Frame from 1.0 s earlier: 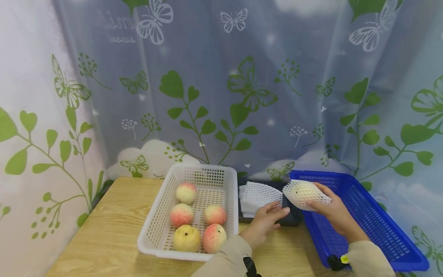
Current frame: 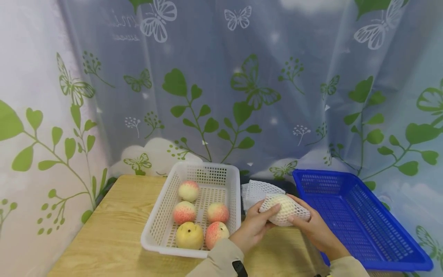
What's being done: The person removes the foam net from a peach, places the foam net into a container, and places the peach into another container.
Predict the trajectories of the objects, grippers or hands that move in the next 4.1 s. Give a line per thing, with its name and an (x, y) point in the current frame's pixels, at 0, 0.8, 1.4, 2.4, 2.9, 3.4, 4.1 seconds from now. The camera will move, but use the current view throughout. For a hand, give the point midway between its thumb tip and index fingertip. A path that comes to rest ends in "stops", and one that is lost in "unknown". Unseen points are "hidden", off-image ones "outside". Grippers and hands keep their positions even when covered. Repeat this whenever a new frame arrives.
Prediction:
pale yellow peach: (282, 209) (274, 226) (270, 232) stops
white foam net: (284, 209) (278, 225) (272, 230) stops
left hand: (275, 199) (265, 216) (260, 220) (259, 219) (259, 219) (258, 218) (260, 213)
right hand: (285, 202) (283, 219) (278, 225) (278, 223) (278, 223) (279, 221) (285, 210)

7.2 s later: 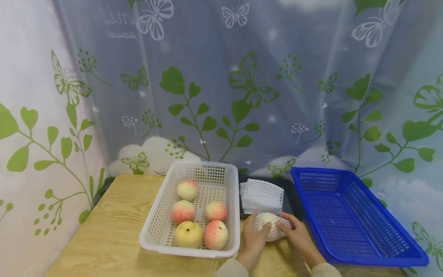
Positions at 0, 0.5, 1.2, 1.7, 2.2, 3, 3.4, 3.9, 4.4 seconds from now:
pale yellow peach: (268, 226) (267, 227) (273, 222) (277, 215) (278, 211) (277, 211) (274, 210) (269, 210) (264, 206)
white foam net: (271, 226) (270, 227) (275, 222) (279, 215) (280, 211) (280, 213) (280, 211) (278, 212) (275, 208)
left hand: (261, 213) (261, 214) (266, 211) (267, 204) (262, 197) (262, 204) (264, 204) (262, 204) (257, 201)
right hand: (276, 213) (273, 215) (277, 211) (280, 206) (281, 202) (284, 201) (283, 202) (282, 202) (281, 197)

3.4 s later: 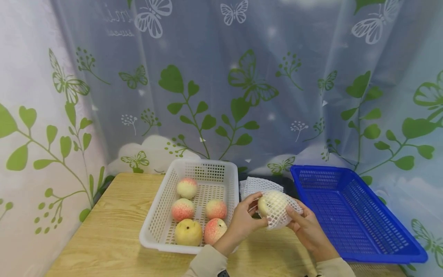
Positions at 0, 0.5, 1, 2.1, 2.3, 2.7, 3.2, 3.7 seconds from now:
pale yellow peach: (273, 208) (268, 207) (263, 204) (220, 178) (215, 181) (212, 185) (212, 190) (212, 192)
white foam net: (280, 209) (277, 210) (275, 205) (278, 164) (273, 163) (262, 174) (256, 191) (256, 191)
left hand: (264, 202) (262, 202) (257, 199) (221, 175) (215, 175) (212, 181) (212, 186) (213, 189)
right hand: (282, 200) (281, 200) (281, 195) (283, 163) (279, 162) (270, 175) (266, 188) (265, 188)

